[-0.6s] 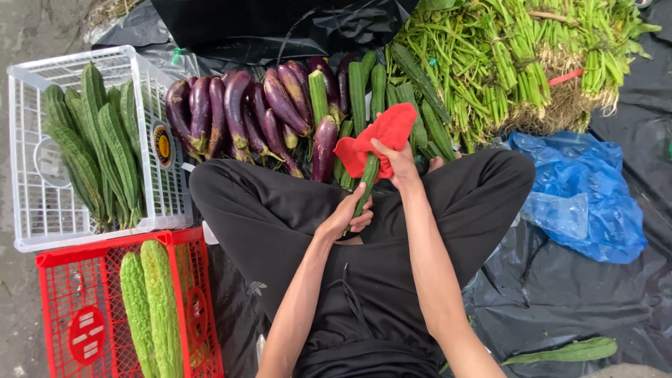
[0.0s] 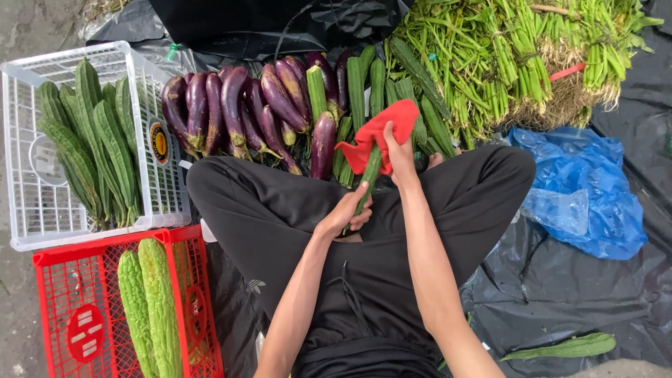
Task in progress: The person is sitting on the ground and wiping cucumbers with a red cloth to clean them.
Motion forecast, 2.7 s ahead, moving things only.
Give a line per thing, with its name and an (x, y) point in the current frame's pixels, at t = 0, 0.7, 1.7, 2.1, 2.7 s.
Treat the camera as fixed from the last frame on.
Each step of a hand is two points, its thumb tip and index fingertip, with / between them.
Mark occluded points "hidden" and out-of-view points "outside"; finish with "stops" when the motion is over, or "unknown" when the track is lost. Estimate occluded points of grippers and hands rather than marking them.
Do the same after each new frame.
long green ridged cucumber: (369, 178) (373, 173) (368, 186) (218, 125) (100, 135)
red cloth: (380, 135) (381, 136) (429, 132) (377, 143) (379, 140)
left hand: (364, 179)/(365, 207) (370, 182)/(366, 209) (360, 209)/(354, 231) (226, 159)/(228, 168) (123, 152)/(96, 155)
right hand: (387, 124)/(386, 128) (384, 124)/(391, 123) (418, 123)/(420, 130) (374, 142)/(394, 127) (372, 151)/(390, 133)

